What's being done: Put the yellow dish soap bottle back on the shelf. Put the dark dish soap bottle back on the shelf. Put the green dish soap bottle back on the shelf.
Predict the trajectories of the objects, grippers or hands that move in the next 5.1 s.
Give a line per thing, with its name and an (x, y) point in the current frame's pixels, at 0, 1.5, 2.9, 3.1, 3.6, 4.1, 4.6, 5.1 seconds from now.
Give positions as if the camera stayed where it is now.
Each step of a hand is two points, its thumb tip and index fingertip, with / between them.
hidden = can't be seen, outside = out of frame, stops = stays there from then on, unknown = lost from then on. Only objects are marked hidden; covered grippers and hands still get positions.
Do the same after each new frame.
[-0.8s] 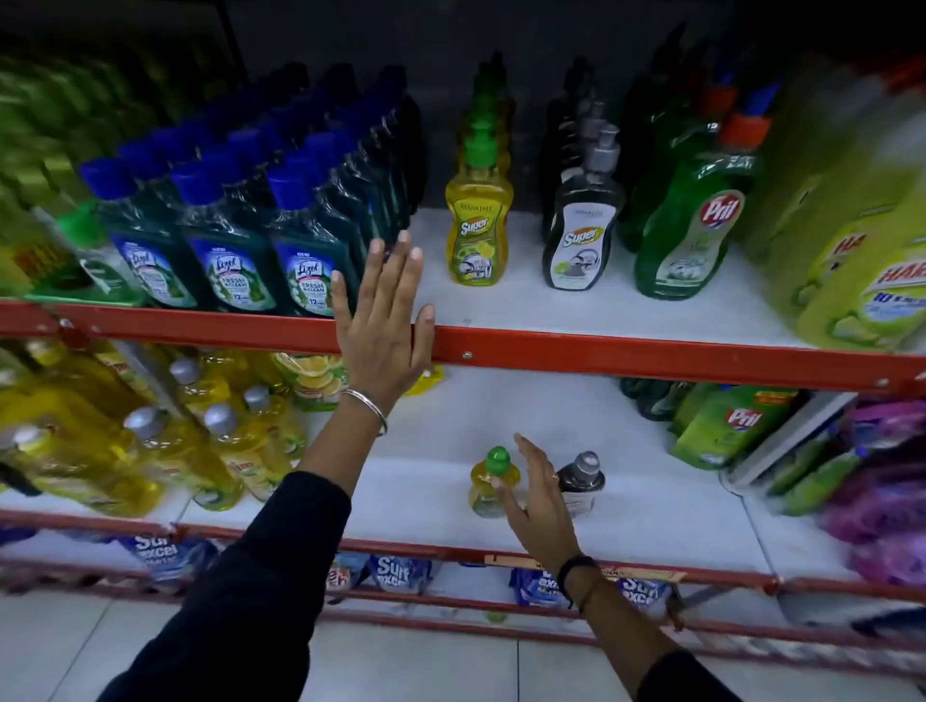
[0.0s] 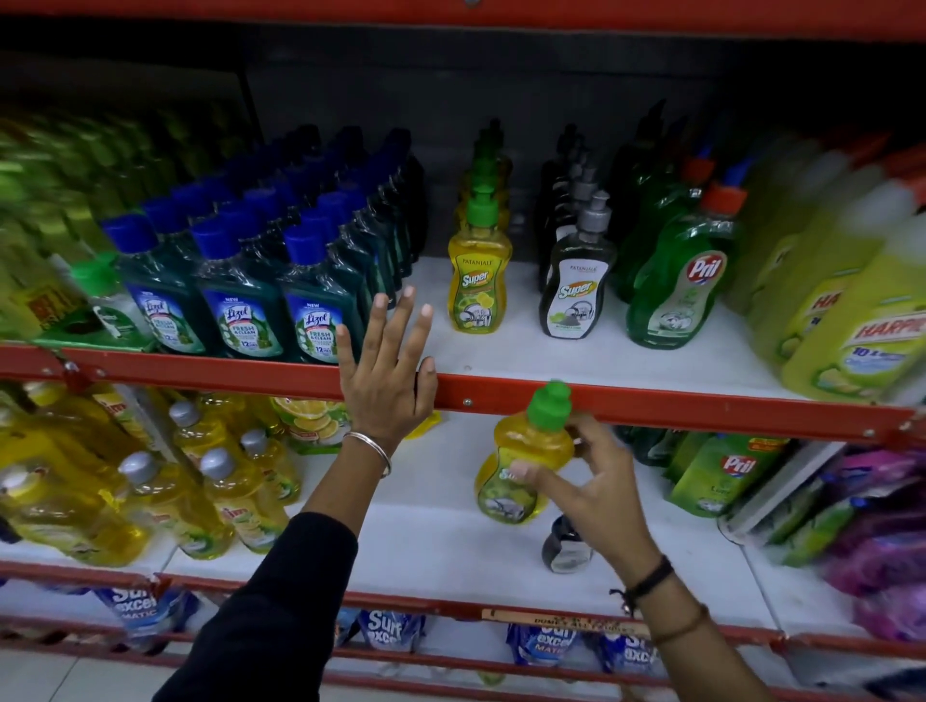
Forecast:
yellow dish soap bottle with green cap: (524, 460) (483, 301) stops
dark dish soap bottle with grey cap: (567, 544) (567, 544) (597, 315) stops
left hand: (427, 345)/(416, 293) (460, 325)/(433, 270) (472, 328)/(434, 271) (480, 331)/(435, 273) (571, 340)/(548, 273) (583, 327)/(551, 263) stops
right hand: (516, 468)/(533, 423) (573, 528)/(592, 477) (586, 297)/(626, 268) (582, 302)/(622, 270) (814, 314)/(858, 294) outside outside (924, 273)/outside

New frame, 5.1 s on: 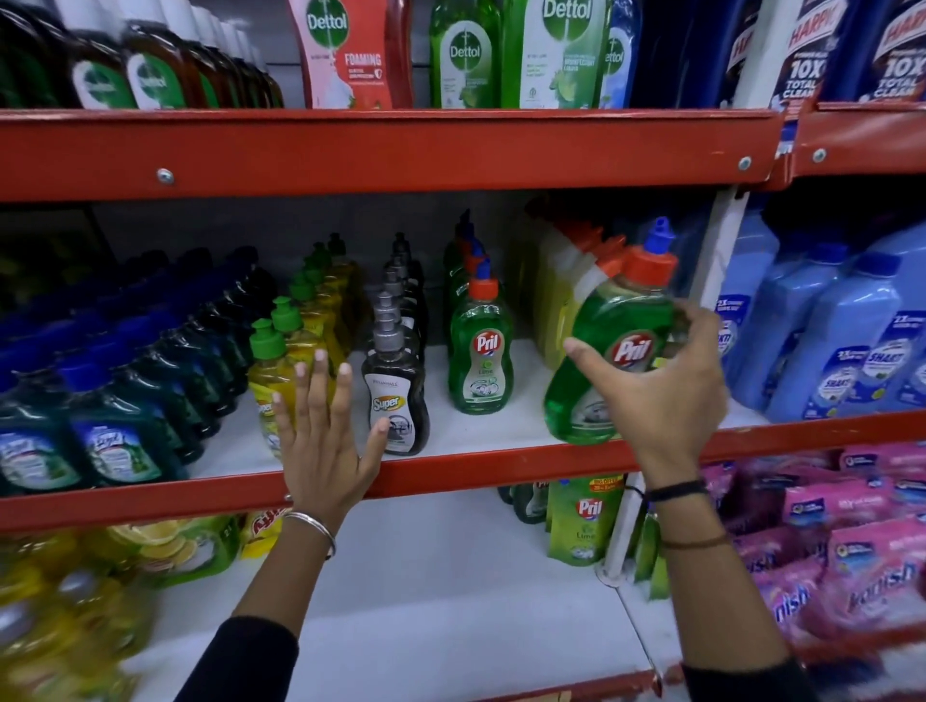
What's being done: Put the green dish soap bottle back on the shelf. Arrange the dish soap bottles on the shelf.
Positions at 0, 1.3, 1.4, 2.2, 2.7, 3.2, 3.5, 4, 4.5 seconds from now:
green Pril dish soap bottle: (613, 347) (491, 376) stops
left hand: (381, 408)/(337, 356) (453, 384)/(440, 356) (457, 392)/(453, 356) (365, 411)/(379, 375) (316, 387)/(357, 352) (313, 390)/(354, 355) (323, 393)/(351, 356) (202, 400)/(222, 369) (157, 400)/(231, 370)
right hand: (573, 336)/(668, 302) (571, 365)/(524, 367) (571, 365)/(520, 368) (518, 417)/(491, 395) (449, 380)/(417, 369) (444, 380)/(410, 369) (447, 384)/(415, 367) (283, 430)/(305, 393) (322, 398)/(308, 380)

